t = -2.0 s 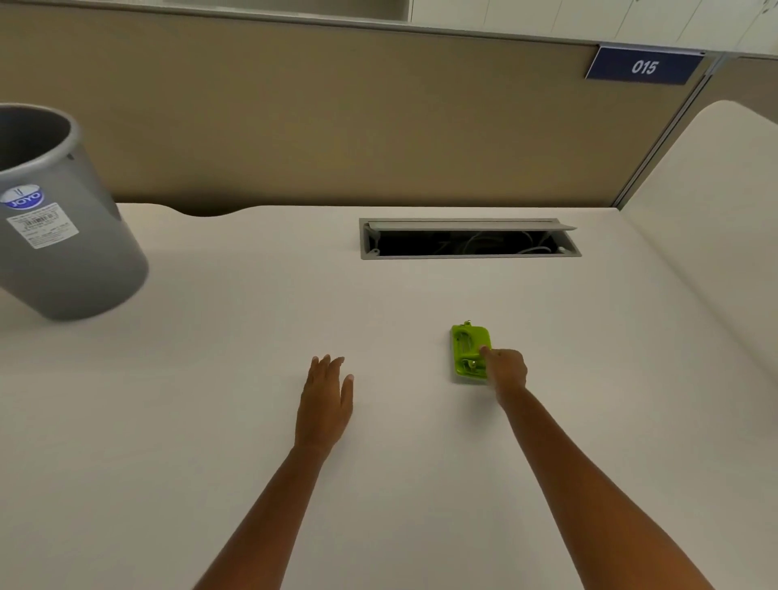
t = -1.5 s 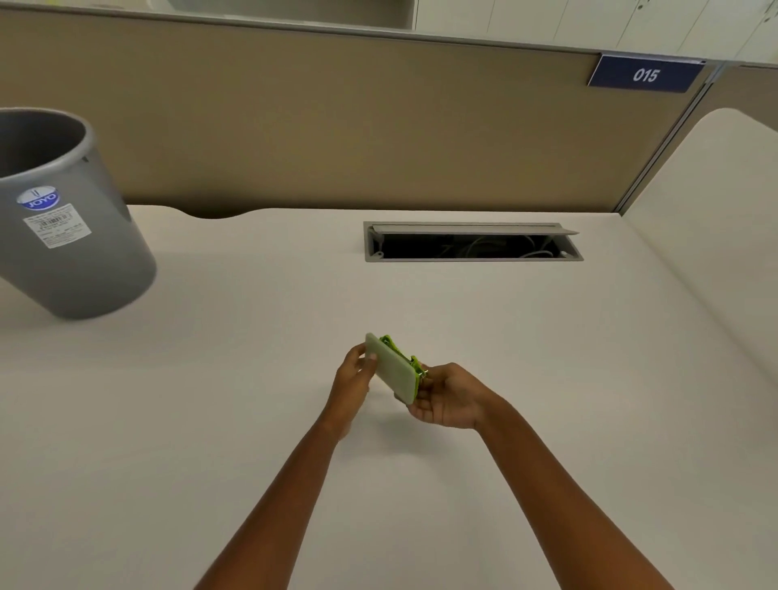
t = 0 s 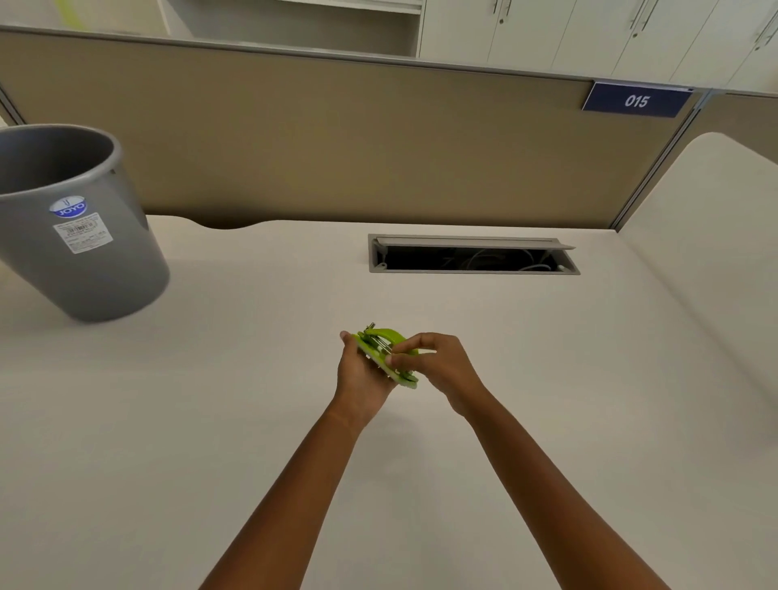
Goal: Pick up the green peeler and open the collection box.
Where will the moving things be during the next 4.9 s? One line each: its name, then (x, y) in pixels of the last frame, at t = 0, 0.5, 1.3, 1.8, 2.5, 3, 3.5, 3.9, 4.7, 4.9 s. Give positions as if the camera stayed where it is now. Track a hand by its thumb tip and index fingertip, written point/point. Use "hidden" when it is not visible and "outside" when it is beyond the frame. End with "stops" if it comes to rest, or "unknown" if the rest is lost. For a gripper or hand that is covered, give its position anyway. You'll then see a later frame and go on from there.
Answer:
green hole punch (peeler): (385, 352) (387, 364) (385, 366) (380, 366) (386, 369) (374, 359) (369, 349) (372, 343) (376, 348) (383, 351)
left hand: (346, 331)/(390, 329) (353, 334)/(393, 335) (368, 334)/(398, 341) (352, 332)/(398, 335) (361, 334)/(401, 341) (341, 331)/(384, 322) (329, 325)/(367, 312) (332, 323)/(369, 305) (334, 329)/(373, 319) (340, 329)/(381, 321)
right hand: (384, 360)/(391, 353) (385, 332)/(390, 333) (385, 339)/(392, 353) (407, 327)/(398, 344) (401, 340)/(390, 344) (392, 347)/(382, 354) (397, 366)/(389, 369) (404, 357)/(394, 359) (374, 391)/(377, 374) (378, 401)/(384, 376)

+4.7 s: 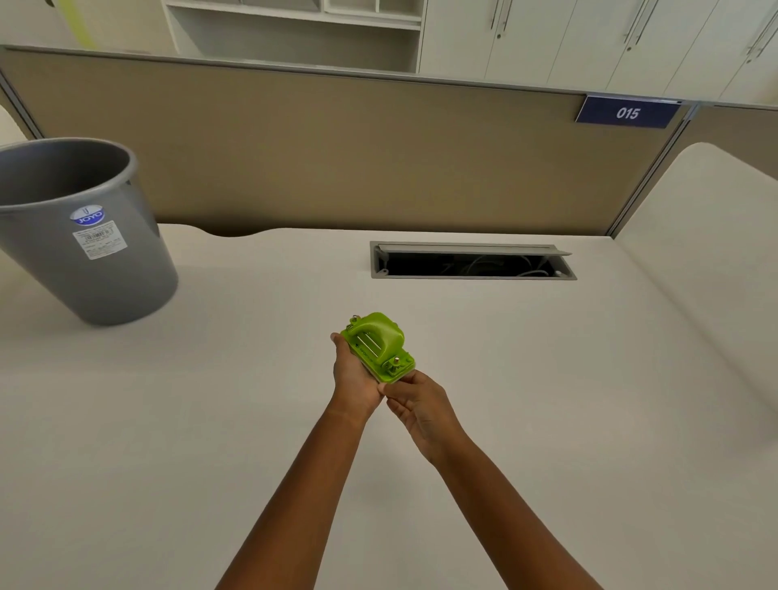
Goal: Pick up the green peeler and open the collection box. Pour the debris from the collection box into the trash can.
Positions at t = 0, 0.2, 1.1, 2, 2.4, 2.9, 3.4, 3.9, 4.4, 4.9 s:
green hole punch (peeler): (378, 348) (385, 351) (399, 366) (410, 355) (433, 339) (440, 340) (455, 358) (463, 388) (468, 395) (467, 393)
clear plastic collection box: hidden hidden hidden (390, 372) (406, 362) (409, 359) (385, 362) (385, 358) (387, 360) (386, 353)
left hand: (338, 331)/(376, 320) (344, 331)/(383, 322) (362, 339)/(395, 329) (367, 332)/(412, 329) (376, 327)/(418, 319) (380, 320)/(426, 315) (355, 331)/(391, 326) (352, 326)/(394, 326) (355, 327)/(399, 328) (352, 324)/(393, 322)
right hand: (377, 389)/(379, 373) (380, 399)/(386, 374) (403, 344)/(399, 341) (423, 338)/(412, 332) (447, 340)/(435, 336) (452, 349)/(434, 339) (467, 346)/(458, 344) (475, 376)/(469, 375) (475, 384)/(473, 386) (412, 340)/(403, 354)

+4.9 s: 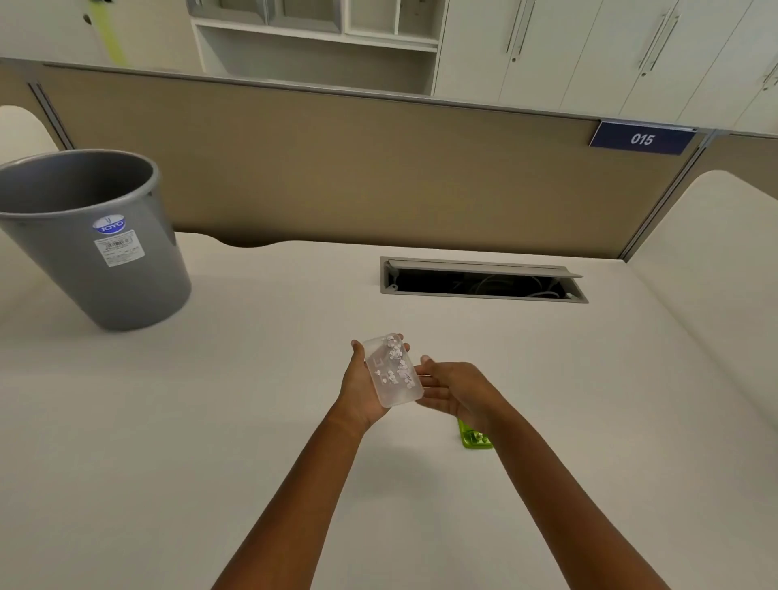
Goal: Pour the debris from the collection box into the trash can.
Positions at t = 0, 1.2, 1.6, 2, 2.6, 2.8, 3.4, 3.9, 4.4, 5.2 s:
clear plastic collection box: (393, 371) (252, 290) (179, 240) (125, 180) (93, 160) (56, 186) (79, 200) (79, 196) (112, 180) (79, 140)
left hand: (360, 340)/(401, 340) (132, 288)/(130, 292) (21, 211)/outside (21, 206)/outside stops
right hand: (419, 360)/(409, 374) (266, 306)/(260, 306) (185, 256)/(189, 255) (128, 204)/(130, 196) (111, 176)/(112, 178) (106, 181)/(99, 189) (78, 175)/(69, 176) (95, 168)/(77, 169) (136, 202)/(135, 199) (129, 164)/(117, 156)

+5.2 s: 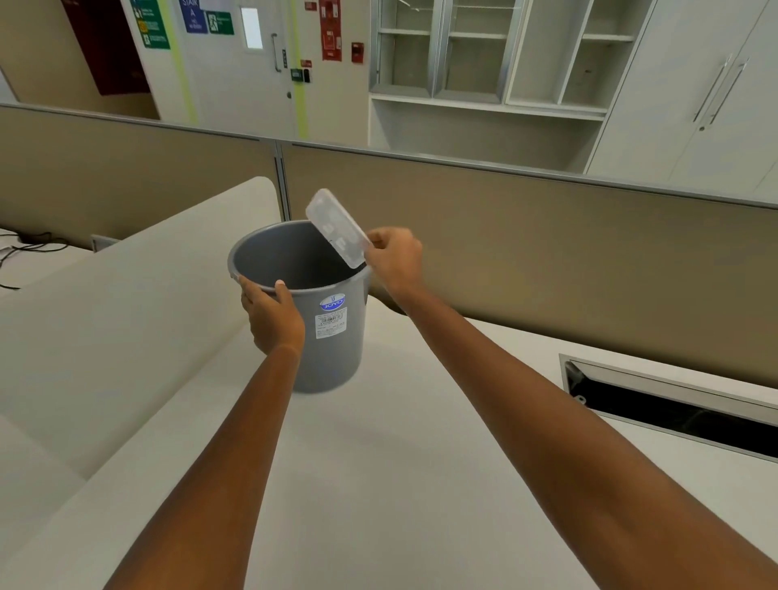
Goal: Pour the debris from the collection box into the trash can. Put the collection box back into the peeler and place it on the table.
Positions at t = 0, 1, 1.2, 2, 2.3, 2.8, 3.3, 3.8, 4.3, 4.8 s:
clear plastic collection box: (338, 228) (441, 302) (486, 362) (600, 528) (612, 555) (616, 567) (622, 586) hidden hidden hidden
left hand: (274, 279)/(237, 273) (354, 336)/(345, 330) (433, 378)/(448, 378) (578, 505)/(609, 503) (588, 529)/(623, 528) (593, 542)/(624, 536) (615, 561)/(666, 579) (615, 560)/(669, 579) (619, 563)/(661, 576) (615, 564)/(653, 582)
right hand: (374, 253)/(362, 242) (452, 338)/(453, 326) (495, 396)/(492, 387) (671, 580)/(661, 579) outside outside (679, 577)/(666, 571) (672, 575)/(660, 572) (688, 567)/outside (684, 578)/(656, 564)

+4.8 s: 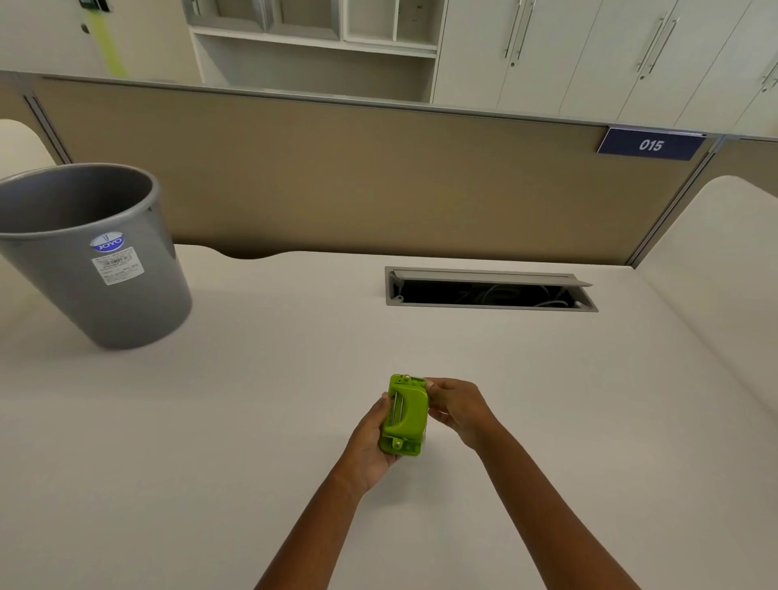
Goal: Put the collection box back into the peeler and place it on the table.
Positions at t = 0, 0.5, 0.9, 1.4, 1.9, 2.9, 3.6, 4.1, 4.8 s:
green hole punch (peeler): (405, 415) (396, 412) (395, 406) (398, 404) (399, 410) (401, 411) (399, 407) (404, 406) (394, 396)
left hand: (387, 395)/(410, 397) (379, 395)/(407, 396) (379, 387)/(408, 385) (378, 381)/(409, 381) (378, 379)/(406, 380) (382, 372)/(401, 381) (382, 372)/(399, 373) (382, 371)/(399, 371) (375, 379)/(389, 369)
right hand: (428, 387)/(416, 387) (410, 388)/(405, 400) (409, 390)/(401, 390) (414, 386)/(409, 388) (415, 395)/(410, 394) (414, 372)/(408, 374) (416, 380)/(406, 377) (412, 378)/(405, 375) (417, 414)/(408, 410)

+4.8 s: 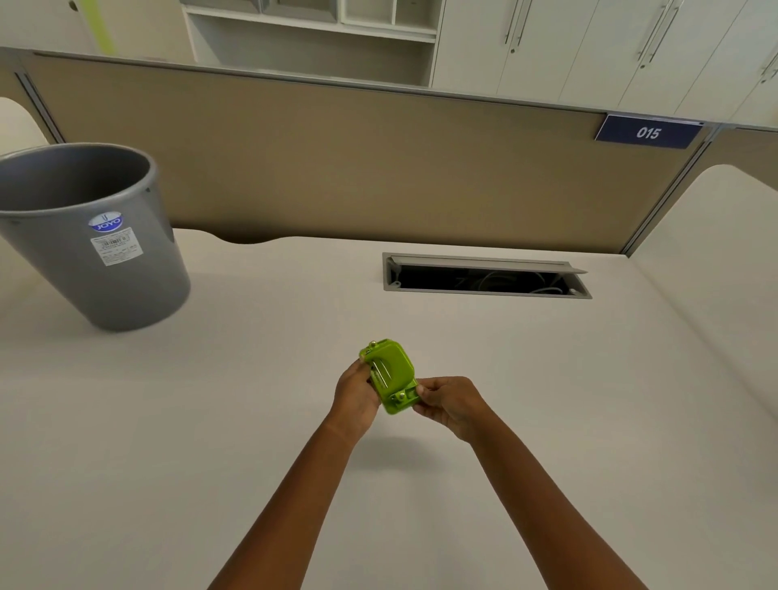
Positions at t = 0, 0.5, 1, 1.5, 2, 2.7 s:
green hole punch (peeler): (391, 376) (412, 373) (426, 371) (425, 376) (430, 398) (494, 410)
left hand: (372, 359)/(387, 350) (396, 370)/(411, 367) (406, 387)/(414, 387) (397, 390)/(408, 394) (410, 405)/(412, 400) (371, 410)/(363, 385)
right hand: (414, 393)/(405, 390) (424, 349)/(403, 368) (427, 358)/(418, 368) (423, 364)/(417, 373) (428, 386)/(434, 385) (492, 400)/(504, 411)

